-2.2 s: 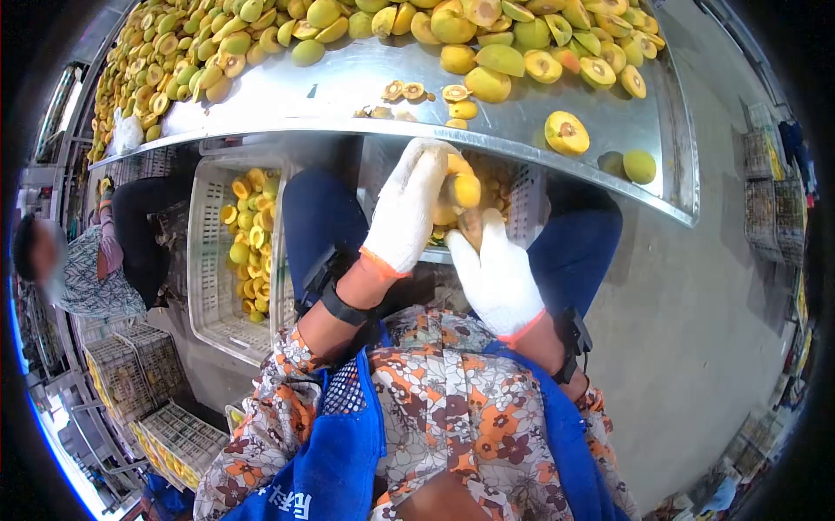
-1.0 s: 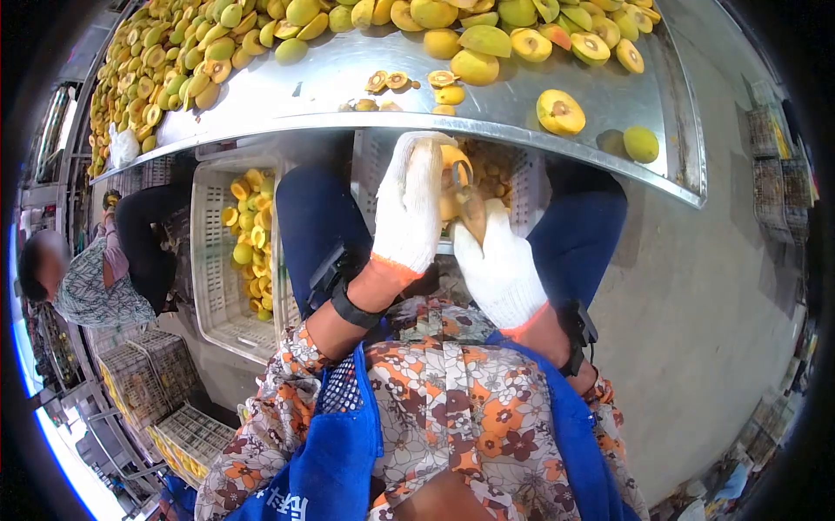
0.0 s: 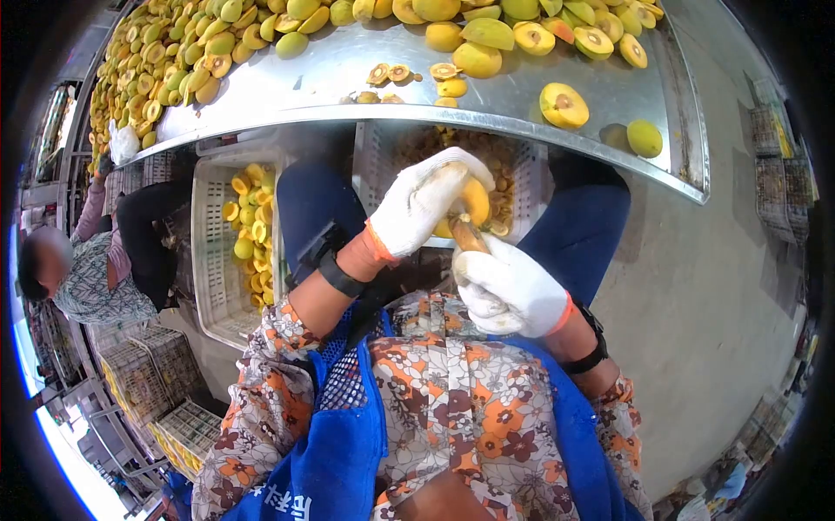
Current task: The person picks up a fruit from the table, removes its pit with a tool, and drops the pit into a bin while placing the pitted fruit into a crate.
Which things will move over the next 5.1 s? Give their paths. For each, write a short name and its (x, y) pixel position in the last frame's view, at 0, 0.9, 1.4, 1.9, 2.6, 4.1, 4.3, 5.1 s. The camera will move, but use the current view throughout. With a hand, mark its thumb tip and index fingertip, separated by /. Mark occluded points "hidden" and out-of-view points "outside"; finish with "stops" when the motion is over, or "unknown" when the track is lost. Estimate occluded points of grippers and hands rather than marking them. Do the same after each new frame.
wooden-handled pitting tool: (467, 234) (456, 228) (467, 230) (470, 203) (466, 219) (445, 220) (440, 215) (462, 215)
green peach half: (488, 34) (488, 34) (486, 24) (413, 163) (437, 168) (456, 190) (450, 192) (253, 166)
left hand: (463, 171)/(484, 186) (242, 146)/(228, 136) (491, 39)/(472, 14) (414, 162)/(418, 127) (428, 164)/(441, 144) (442, 159)/(465, 170) (448, 155)/(467, 172) (268, 140)/(245, 130)
right hand: (466, 262)/(450, 262) (447, 254)/(448, 260) (457, 252)/(467, 246) (450, 242)/(451, 219) (449, 245)/(453, 228) (447, 245)/(445, 261) (441, 238)/(437, 256) (454, 235)/(460, 244)

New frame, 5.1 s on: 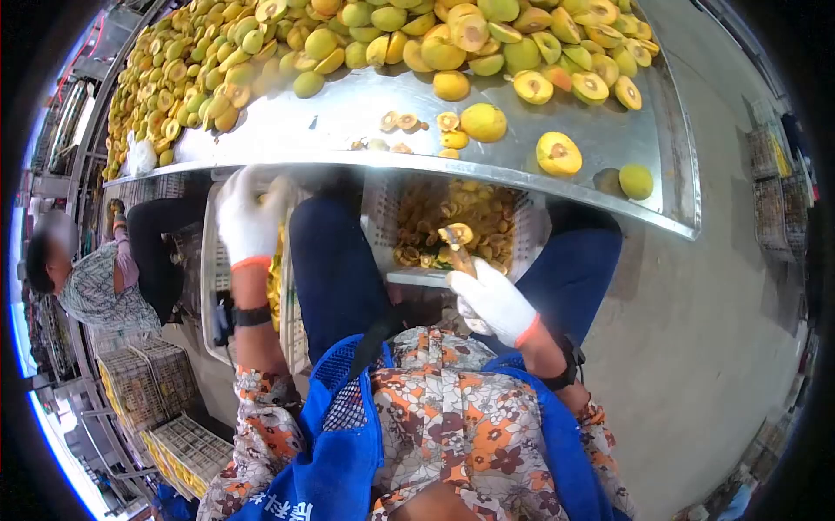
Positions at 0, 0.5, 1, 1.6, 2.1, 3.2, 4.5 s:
wooden-handled pitting tool: (461, 259) (473, 257) (460, 243) (457, 249) (460, 255) (461, 276) (461, 267)
yellow-green peach half: (483, 122) (484, 112) (422, 213) (425, 226) (443, 219) (463, 224) hidden
left hand: (285, 179)/(264, 167) (487, 128)/(488, 97) (394, 195)/(429, 173) (393, 210)/(430, 192) (418, 195)/(450, 195) (449, 204)/(467, 208) (260, 196)/(262, 192)
right hand: (452, 277)/(458, 286) (463, 283)/(468, 282) (443, 268)/(450, 263) (447, 285)/(447, 259) (447, 292)/(448, 267) (442, 291)/(441, 288) (454, 290)/(456, 294)

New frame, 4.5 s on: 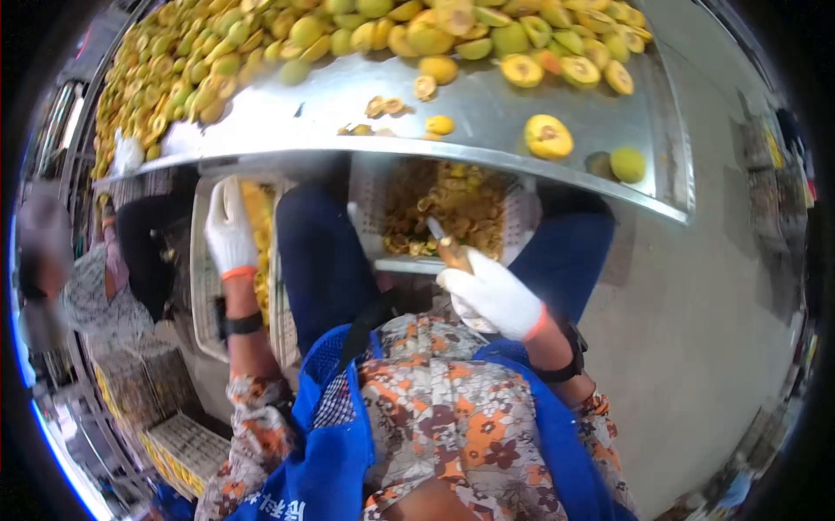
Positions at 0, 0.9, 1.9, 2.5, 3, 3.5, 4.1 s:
wooden-handled pitting tool: (450, 251) (501, 234) (447, 259) (453, 240) (455, 248) (455, 255) (461, 264)
large yellow peach half: (548, 137) (458, 162) (434, 218) (427, 201) (425, 208) (432, 216) (442, 210)
left hand: (245, 186)/(248, 181) (470, 156)/(466, 133) (426, 183)/(433, 191) (394, 184)/(417, 162) (403, 217)/(412, 164) (410, 185)/(446, 175) (432, 228)/(447, 189)
right hand: (443, 275)/(446, 280) (476, 257)/(490, 247) (436, 277)/(443, 264) (448, 273)/(446, 251) (435, 274)/(442, 248) (437, 277)/(451, 258) (442, 290)/(436, 270)

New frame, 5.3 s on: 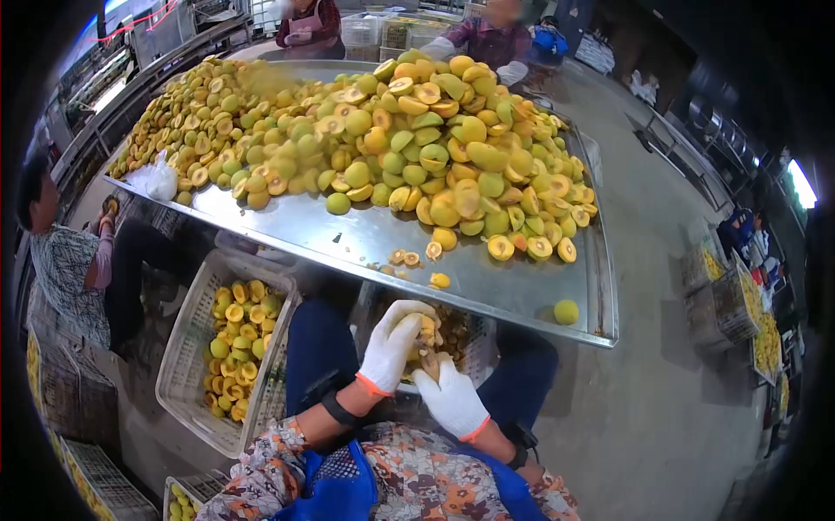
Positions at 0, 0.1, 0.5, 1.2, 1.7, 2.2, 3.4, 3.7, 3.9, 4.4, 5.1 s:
wooden-handled pitting tool: (429, 363) (425, 368) (422, 383) (430, 371) (431, 347) (408, 355) (472, 338) (443, 344) (437, 345) (440, 350) (446, 354)
large yellow peach half: (424, 331) (414, 333) (407, 348) (425, 340) (436, 324) (411, 322) hidden hidden hidden hidden hidden
yellow peach half: (445, 211) (445, 211) (445, 211) (445, 211) (445, 211) (445, 211) (428, 294) (408, 309) (413, 318) (422, 329) (430, 331)
left hand: (417, 323)/(430, 314) (413, 328)/(424, 319) (417, 352)/(421, 334) (430, 334)/(441, 332) (432, 312)/(446, 313) (411, 322)/(425, 324) (433, 310)/(434, 276) (409, 336)/(409, 275) (411, 339)/(418, 285) (427, 346)/(431, 297) (435, 353)/(444, 301)
right hand: (417, 376)/(428, 362) (413, 379)/(425, 366) (405, 400)/(405, 386) (419, 389)/(421, 387) (426, 363)/(425, 372) (404, 374)/(401, 381) (452, 351)/(453, 353) (429, 357)/(434, 353) (426, 356)/(431, 351) (427, 361)/(430, 354) (431, 371)/(433, 360)

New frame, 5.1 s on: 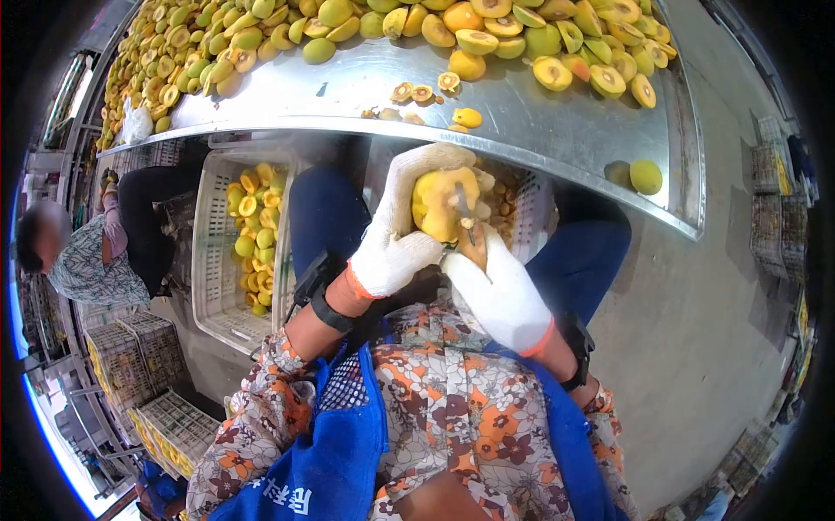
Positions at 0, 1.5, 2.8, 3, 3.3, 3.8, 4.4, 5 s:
wooden-handled pitting tool: (471, 237) (469, 242) (461, 243) (480, 238) (490, 206) (470, 232) (478, 227) (453, 221)
yellow peach half: (444, 203) (470, 201) hidden hidden hidden hidden hidden hidden
small orange-yellow peach half: (467, 64) (467, 64) (475, 60) (467, 61) (456, 149) (457, 187) (467, 174) (452, 182)
left hand: (448, 243)/(455, 159) (466, 183)/(482, 178) (485, 76)/(446, 54) (479, 80)/(448, 55) (431, 126)/(461, 114) (438, 168)/(454, 171) (469, 158)/(485, 157) (420, 144)/(466, 171)
right hand: (446, 266)/(453, 245) (461, 266)/(461, 277) (450, 262)/(459, 258) (467, 264)/(474, 257) (475, 235)/(473, 211) (466, 265)/(456, 236) (462, 244)/(464, 240) (446, 260)/(449, 267)

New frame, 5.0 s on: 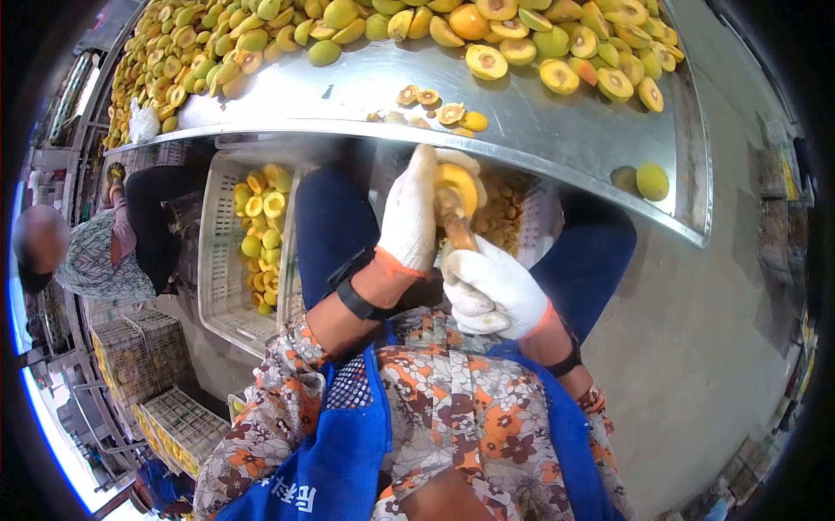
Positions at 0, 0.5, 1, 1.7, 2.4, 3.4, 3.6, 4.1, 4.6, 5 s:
wooden-handled pitting tool: (457, 228) (479, 243) (489, 245) (465, 237) (479, 243) (487, 228) (485, 227) (501, 234) (494, 250) (476, 259)
yellow peach half with pit: (485, 61) (485, 61) (504, 62) (439, 193) (471, 193) (472, 184) (475, 182) (476, 186) (482, 207) (460, 216)
left hand: (424, 150)/(470, 177) (262, 147)/(250, 137) (503, 73)/(493, 50) (424, 159)/(456, 173) (455, 177)/(475, 183) (456, 172)/(474, 144) (467, 185)/(475, 150) (481, 180)/(498, 155) (480, 193)/(494, 182) (462, 199)/(478, 190)
right hand: (449, 266)/(451, 273) (469, 267)/(473, 270) (480, 265)/(491, 253) (448, 270)/(459, 245) (460, 259)/(466, 247) (471, 250)/(489, 231) (463, 249)/(482, 231) (475, 250)/(475, 228) (474, 272)/(471, 256) (460, 290)/(460, 284)

